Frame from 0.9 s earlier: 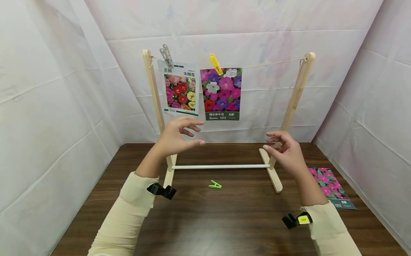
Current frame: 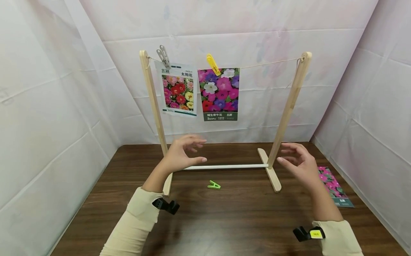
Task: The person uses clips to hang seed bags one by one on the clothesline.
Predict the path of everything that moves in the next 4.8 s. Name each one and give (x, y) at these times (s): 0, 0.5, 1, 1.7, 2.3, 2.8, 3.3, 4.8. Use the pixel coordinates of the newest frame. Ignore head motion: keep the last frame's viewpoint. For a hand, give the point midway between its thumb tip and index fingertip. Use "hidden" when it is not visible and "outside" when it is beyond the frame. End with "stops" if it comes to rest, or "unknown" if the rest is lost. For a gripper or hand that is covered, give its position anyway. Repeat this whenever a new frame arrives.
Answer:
pink periwinkle seed bag: (329, 186) (329, 186) (329, 186) (329, 186) (329, 186) (329, 186) (315, 182) (310, 184)
left hand: (201, 151) (201, 163) (201, 173) (202, 180) (204, 181) (204, 183) stops
right hand: (276, 152) (288, 158) (300, 166) (320, 177) (332, 187) (335, 194) (326, 197) (325, 195)

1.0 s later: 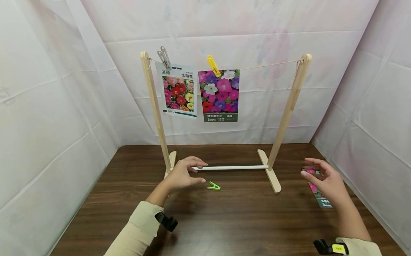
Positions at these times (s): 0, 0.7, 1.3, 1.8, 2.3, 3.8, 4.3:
pink periwinkle seed bag: (323, 187) (323, 187) (323, 187) (323, 187) (315, 184) (309, 185) (311, 185)
left hand: (201, 174) (202, 181) (204, 182) (204, 183) stops
right hand: (299, 167) (320, 178) (331, 189) (335, 196) (325, 199) (324, 196) (330, 198)

